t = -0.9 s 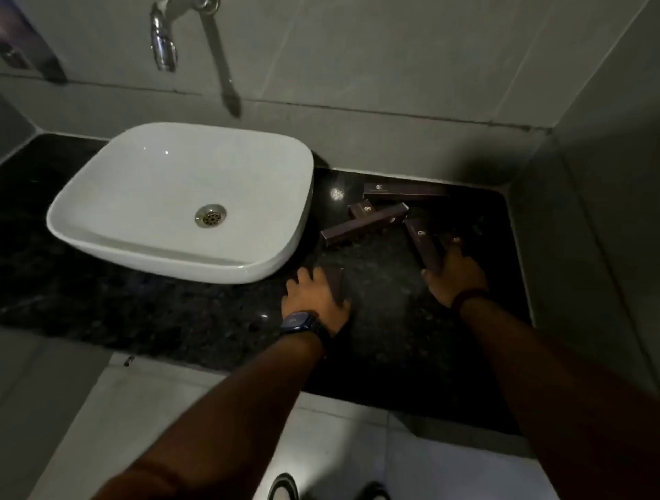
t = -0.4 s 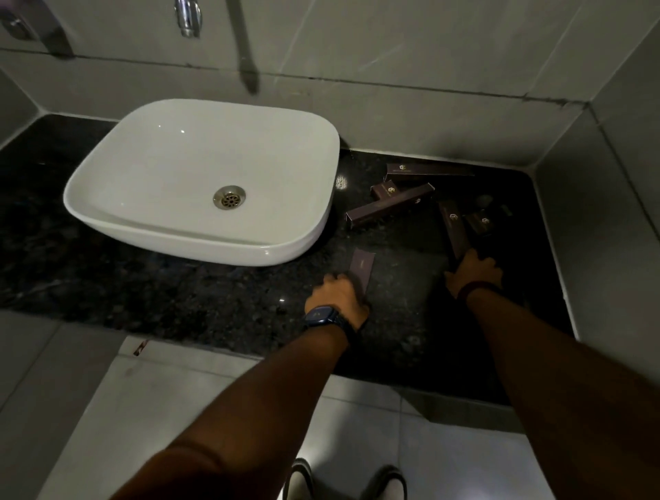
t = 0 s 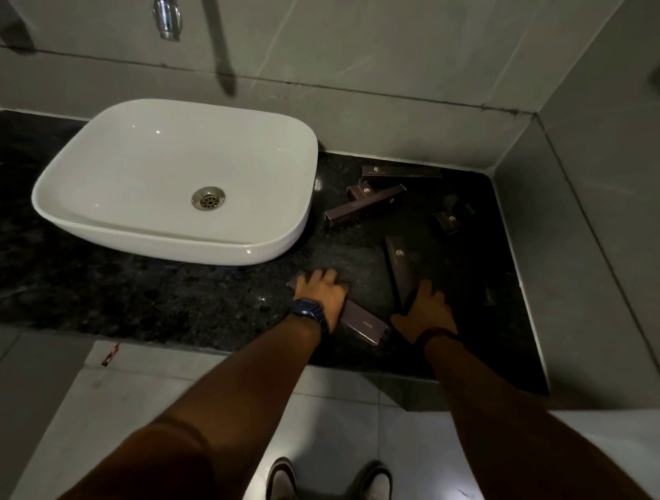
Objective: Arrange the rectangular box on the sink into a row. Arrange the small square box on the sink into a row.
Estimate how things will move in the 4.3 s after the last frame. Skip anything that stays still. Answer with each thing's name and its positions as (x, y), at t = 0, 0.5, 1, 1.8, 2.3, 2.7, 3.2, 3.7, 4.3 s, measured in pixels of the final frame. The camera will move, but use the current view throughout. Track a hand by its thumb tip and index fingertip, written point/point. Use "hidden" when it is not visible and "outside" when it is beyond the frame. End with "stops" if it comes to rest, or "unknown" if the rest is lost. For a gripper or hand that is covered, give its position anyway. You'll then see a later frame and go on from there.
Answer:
long brown rectangular box: (348, 313) (341, 307) (353, 260) (353, 276) (353, 287) stops
long brown rectangular box: (401, 273) (393, 287) (401, 295) (400, 272) stops
long brown rectangular box: (365, 204) (365, 204) (365, 204) (377, 192) (395, 174) (437, 245) (448, 287) (452, 304) (452, 304)
long brown rectangular box: (400, 172) (400, 172) (400, 172) (397, 171) (421, 136) (478, 238) (482, 293) (487, 293) hidden
left hand: (333, 312)/(345, 285) (367, 300)/(316, 275) (372, 282)/(332, 254) (370, 195)/(364, 183) (398, 187)/(380, 181) (445, 241)/(429, 245) (459, 291)/(430, 284) (443, 253)/(422, 252) (367, 190)/(369, 168)
right hand: (394, 320)/(425, 286) (384, 302)/(406, 289) (391, 284)/(419, 270) (413, 179)/(404, 165) (424, 162)/(430, 152) (462, 243)/(472, 239) (467, 307)/(480, 292) (479, 257)/(495, 264) (432, 224)/(451, 216)

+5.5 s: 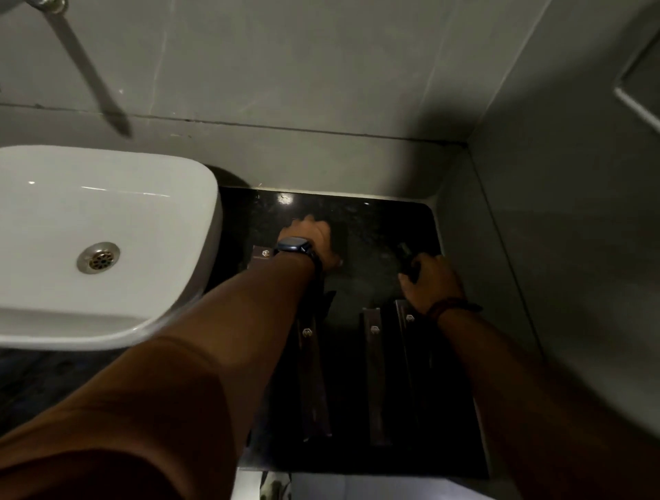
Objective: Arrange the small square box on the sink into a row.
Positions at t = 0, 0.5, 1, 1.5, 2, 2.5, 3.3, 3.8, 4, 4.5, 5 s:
long brown rectangular box: (235, 380) (235, 380) (235, 380) (235, 380) (235, 380) (235, 380) (237, 356) (242, 353) (244, 352) (248, 364) (250, 374)
long brown rectangular box: (415, 356) (415, 356) (415, 356) (415, 356) (415, 356) (416, 364) (420, 372) (420, 372) (420, 372) hidden hidden
small green bottle: (403, 251) (403, 251) (400, 245) (397, 239) (392, 258) (389, 275) (389, 275) (389, 275) (389, 275) hidden hidden
small dark yellowish bottle: (408, 260) (423, 267) (437, 275) (424, 271) (421, 269) (413, 290) (413, 290) (413, 290) (413, 290) hidden hidden
left hand: (340, 261)/(321, 233) (407, 265)/(379, 255) (419, 242)/(391, 238) (400, 250)/(400, 234) (399, 275)/(394, 247) (386, 360)/(363, 355) (300, 354)/(263, 340) (258, 393)/(233, 381) (267, 383)/(226, 371) (265, 269)/(264, 241) (274, 268)/(270, 243)
right hand: (400, 277)/(413, 270) (426, 343)/(433, 329) (427, 281)/(433, 267) (416, 279)/(418, 268) (408, 278)/(421, 263) (395, 373)/(420, 344) (338, 366)/(365, 343) (289, 399)/(325, 358) (289, 390)/(330, 353) (307, 290)/(317, 259) (303, 286)/(305, 257)

